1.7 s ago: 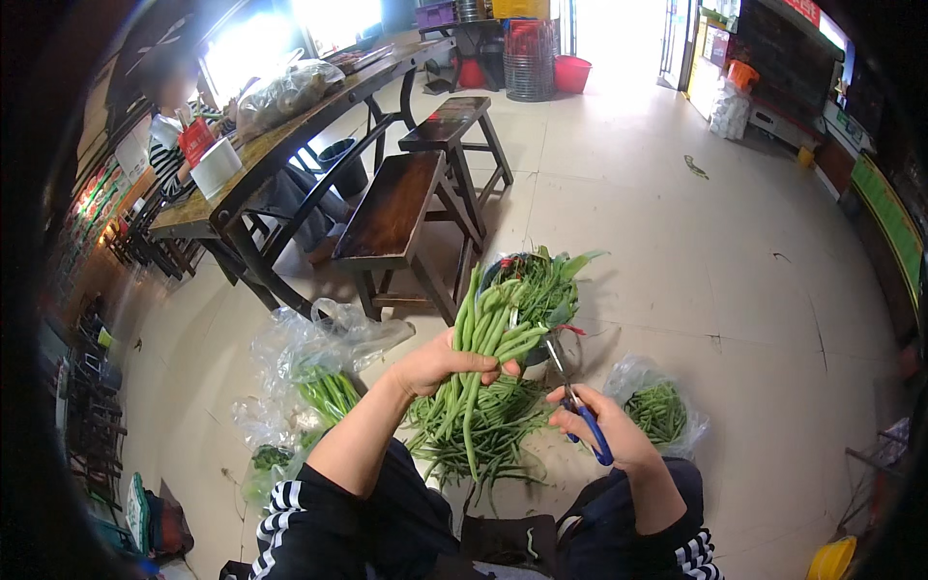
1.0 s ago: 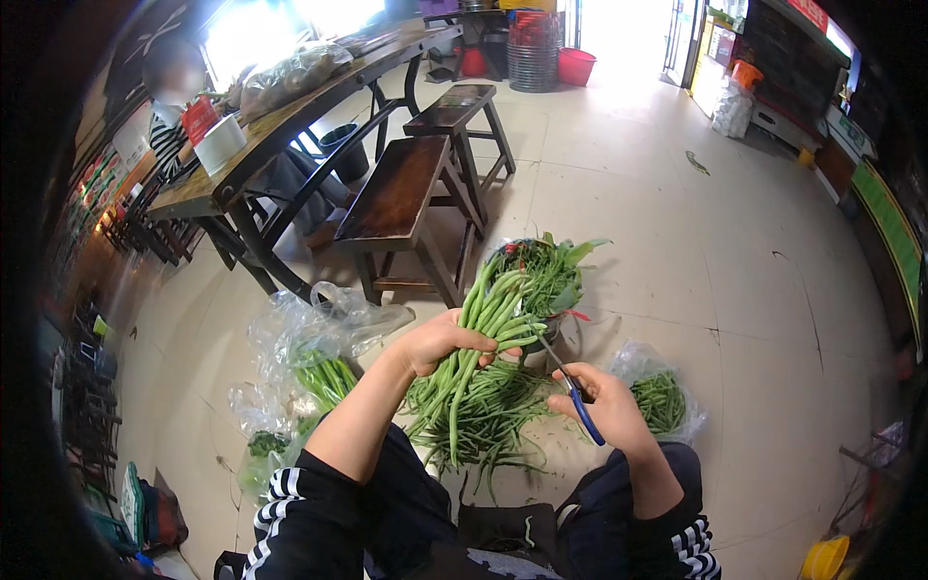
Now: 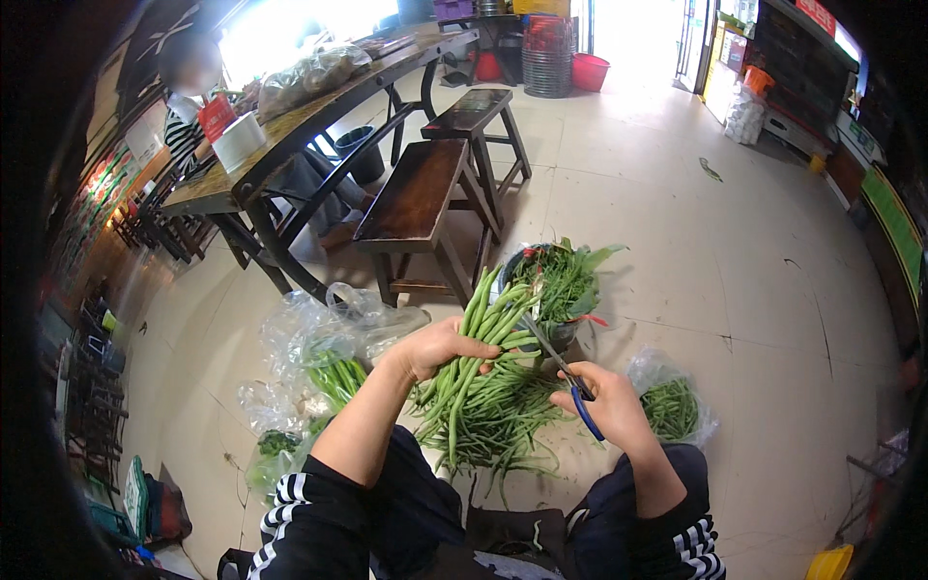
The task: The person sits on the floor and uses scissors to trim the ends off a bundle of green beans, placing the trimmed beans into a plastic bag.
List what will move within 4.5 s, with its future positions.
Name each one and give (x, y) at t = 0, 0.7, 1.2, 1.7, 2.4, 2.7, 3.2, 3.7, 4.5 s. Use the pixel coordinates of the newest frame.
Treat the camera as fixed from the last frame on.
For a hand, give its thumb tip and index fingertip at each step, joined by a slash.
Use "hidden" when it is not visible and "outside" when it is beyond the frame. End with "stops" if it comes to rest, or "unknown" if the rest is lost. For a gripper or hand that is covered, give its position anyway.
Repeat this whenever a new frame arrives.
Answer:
bundle of green beans: (473, 345) (466, 338) (464, 343) (466, 346) (471, 332) (476, 335) (475, 336) (459, 324) (475, 344)
left hand: (497, 352)/(504, 349) (488, 338)/(503, 327) (487, 348)/(499, 339) (490, 359)/(492, 354) (496, 345)/(496, 324) (502, 352)/(502, 330) (498, 358)/(499, 336) (487, 335)/(487, 333) (495, 362)/(492, 355)
right hand: (555, 399)/(567, 375) (548, 396)/(555, 383) (550, 388)/(552, 384) (547, 392)/(550, 391) (540, 401)/(541, 398) (542, 399)/(542, 396) (544, 385)/(544, 391) stops

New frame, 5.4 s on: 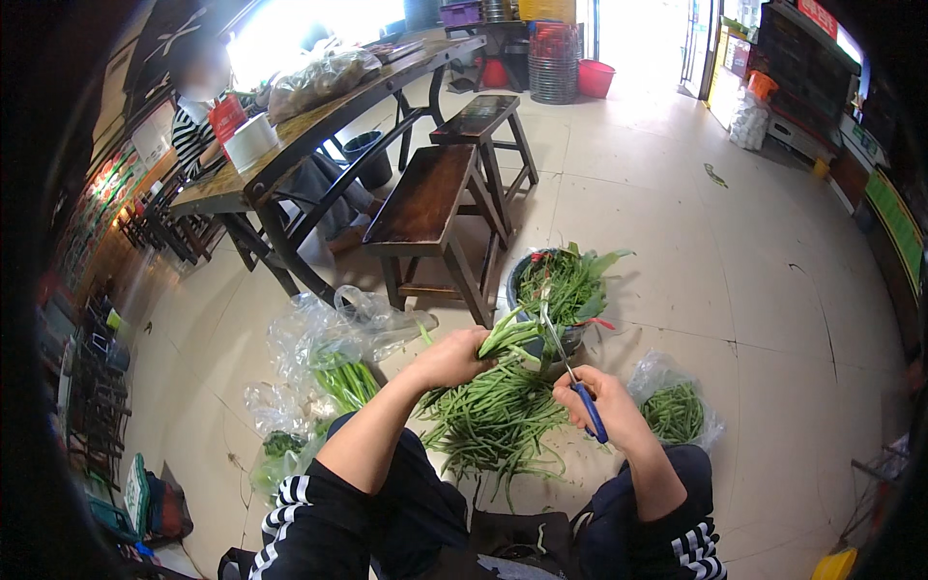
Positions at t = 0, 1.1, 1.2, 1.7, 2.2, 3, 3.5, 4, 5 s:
bundle of green beans: (484, 348) (490, 372) (490, 371) (484, 309) (473, 305) stops
blue-handled scissors: (574, 380) (600, 363) (600, 362) (612, 357) (560, 399) (538, 394) (534, 404) (545, 394) (533, 407)
left hand: (496, 364)/(498, 347) (497, 397)/(535, 357) (499, 387)/(536, 350) (484, 287)/(501, 281) (448, 283)/(470, 272) unknown
right hand: (557, 390)/(560, 390) (579, 368)/(574, 352) (581, 369)/(575, 354) (594, 359)/(590, 351) (536, 403)/(547, 386) (514, 394)/(517, 397) (510, 411)/(526, 397) (522, 403)/(538, 396) (517, 408)/(510, 419)

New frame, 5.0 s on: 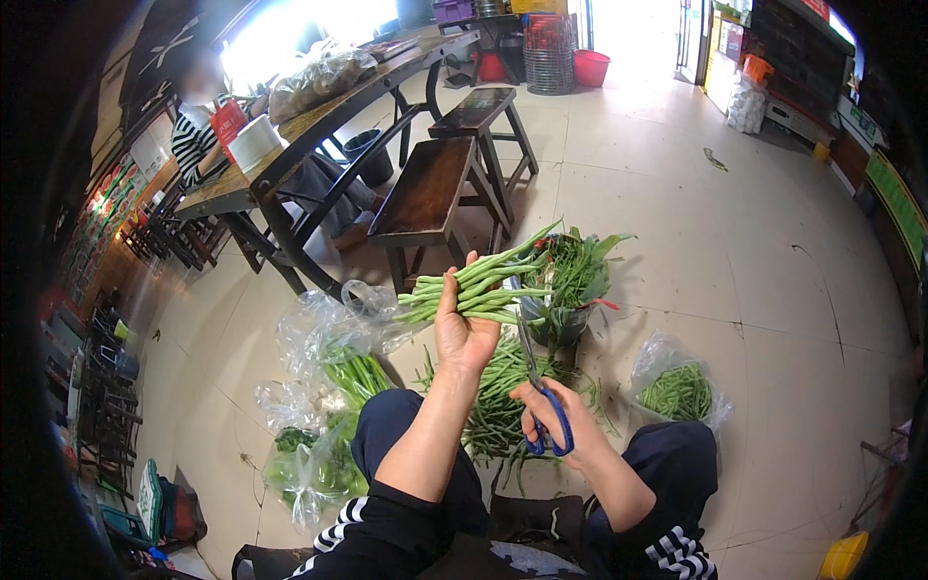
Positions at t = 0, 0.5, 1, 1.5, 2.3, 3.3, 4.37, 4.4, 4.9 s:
bundle of green beans: (470, 289) (472, 286) (467, 289) (459, 282) (449, 282) (454, 281) (462, 287) stops
blue-handled scissors: (538, 386) (543, 383) (545, 393) (551, 394) (556, 366) (574, 358) (553, 366) (553, 366) (556, 356)
left hand: (445, 275)/(453, 266) (445, 274)/(453, 261) (435, 281)/(446, 265) (427, 274)/(435, 257) (419, 274)/(427, 259) (412, 276)/(422, 263) (429, 275)/(444, 261) stops
right hand: (522, 386)/(515, 399) (524, 386)/(518, 398) (525, 402)/(544, 378) (527, 400)/(532, 396) (535, 372)/(534, 370) (559, 363)/(549, 367) (531, 368)/(545, 364) (528, 369)/(542, 367) (531, 361)/(540, 361)

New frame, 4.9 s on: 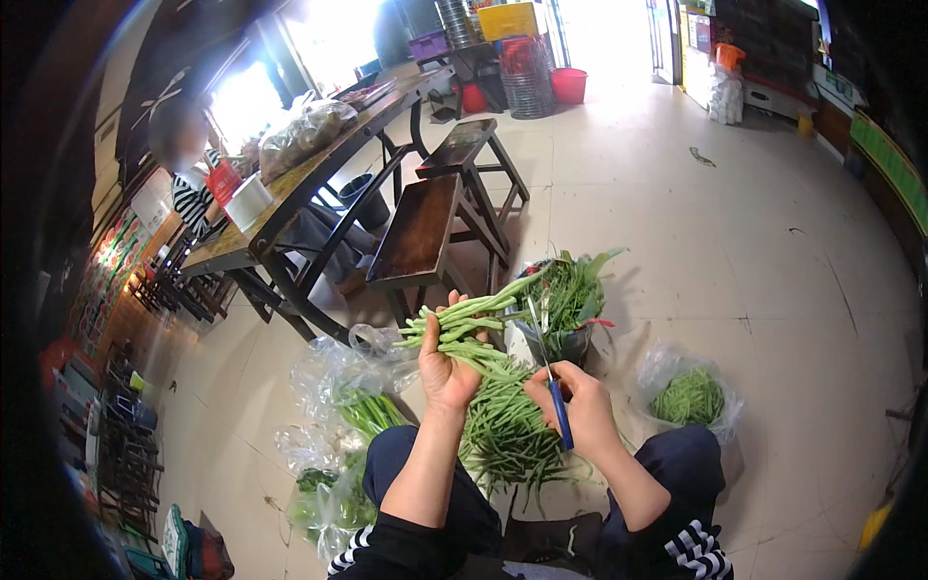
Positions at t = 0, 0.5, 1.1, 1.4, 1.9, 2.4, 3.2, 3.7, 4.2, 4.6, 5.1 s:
bundle of green beans: (458, 325) (453, 327) (451, 337) (450, 341) (464, 342) (458, 347) (436, 360) (455, 353) (473, 338) (474, 351) (483, 371)
blue-handled scissors: (551, 380) (560, 363) (514, 396) (516, 400) (517, 393) (541, 396) (479, 427) (480, 430) (546, 408) (575, 373) (576, 371)
left hand: (425, 317)/(439, 300) (421, 316)/(432, 305) (417, 319)/(429, 300) (412, 319)/(418, 305) (429, 317)/(434, 300) (430, 318)/(428, 307) (432, 316)/(429, 324) (442, 321)/(447, 318) (449, 327)/(464, 300) (457, 317)/(466, 298) (470, 322)/(478, 334)
right hand: (527, 387)/(538, 386) (534, 373)/(544, 369) (507, 420)/(525, 393) (503, 427)/(519, 403) (504, 415)/(523, 390) (520, 404)/(534, 382) (487, 443)/(494, 417) (495, 442)/(489, 421) (520, 414)/(535, 394) (551, 384)/(554, 370) (550, 381)/(552, 362)

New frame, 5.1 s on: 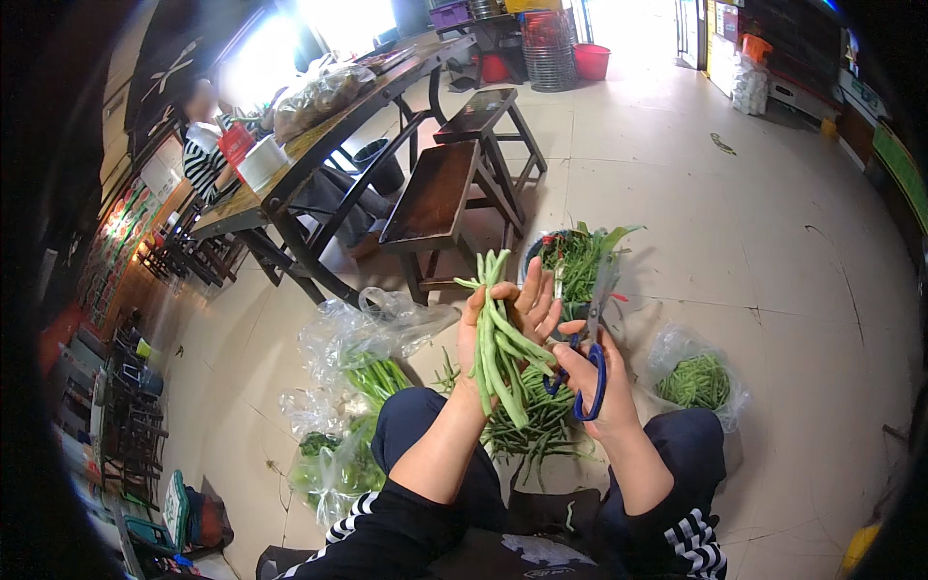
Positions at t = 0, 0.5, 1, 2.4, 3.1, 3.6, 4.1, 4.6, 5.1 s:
bundle of green beans: (496, 336) (532, 350) (599, 319) (640, 362) (651, 361) (673, 381) stops
blue-handled scissors: (589, 342) (593, 358) (667, 305) (737, 394) (690, 416) (711, 417) (709, 401) (709, 401) (697, 389)
left hand: (485, 285)/(493, 298) (530, 338)/(539, 358) (605, 318)/(612, 333) (654, 355)/(655, 357) (667, 362)/(669, 359) (678, 373)/(688, 365) (671, 365)/(691, 351) (671, 371)/(690, 353) (689, 383)/(684, 357)
right hand: (562, 351)/(566, 331) (560, 374)/(567, 338) (638, 333)/(646, 308) (720, 392)/(728, 383) (689, 412)/(675, 413) (701, 409)/(699, 408) (692, 402)/(702, 390) (692, 400)/(702, 389) (685, 397)/(699, 385)

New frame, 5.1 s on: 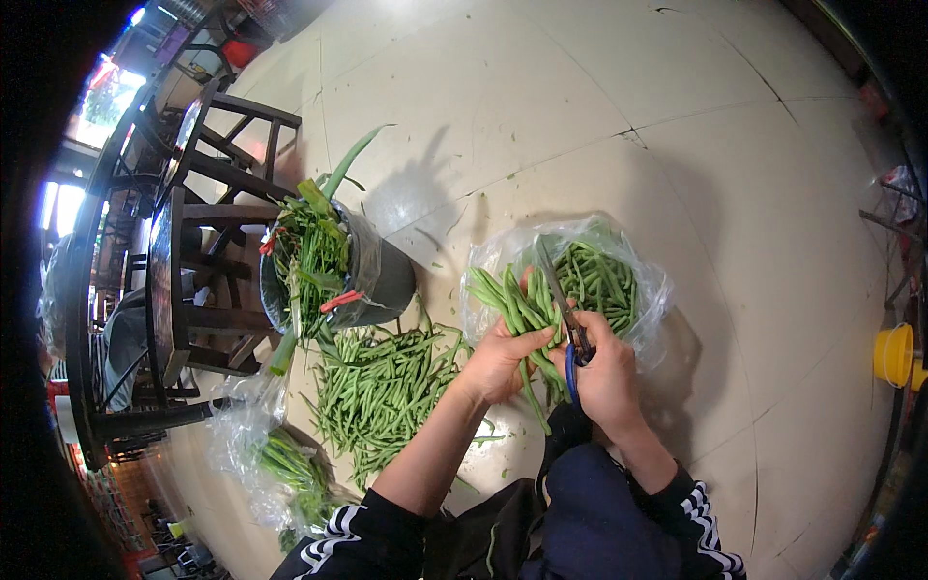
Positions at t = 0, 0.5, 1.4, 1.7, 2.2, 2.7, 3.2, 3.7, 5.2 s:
bundle of green beans: (529, 328) (526, 325) (532, 339) (544, 361) (565, 375) (559, 357) (553, 349) (551, 337) (511, 302)
blue-handled scissors: (571, 331) (580, 328) (601, 291) (590, 279) (591, 280) (602, 255) (600, 256) (648, 249) (600, 385)
left hand: (552, 330)/(534, 277) (539, 320)/(537, 284) (533, 316)/(554, 315) (549, 363)/(574, 337) (552, 367)/(595, 362) (548, 365)/(591, 350) (552, 393)/(569, 353) (534, 392)/(559, 360) (527, 325)/(530, 327)
right hand: (555, 354)/(573, 323) (556, 354)/(572, 319) (570, 310)/(582, 287) (576, 283)/(568, 277) (567, 310)/(563, 279) (576, 292)/(574, 250) (583, 285)/(575, 254) (619, 261)/(625, 237) (586, 399)/(584, 385)

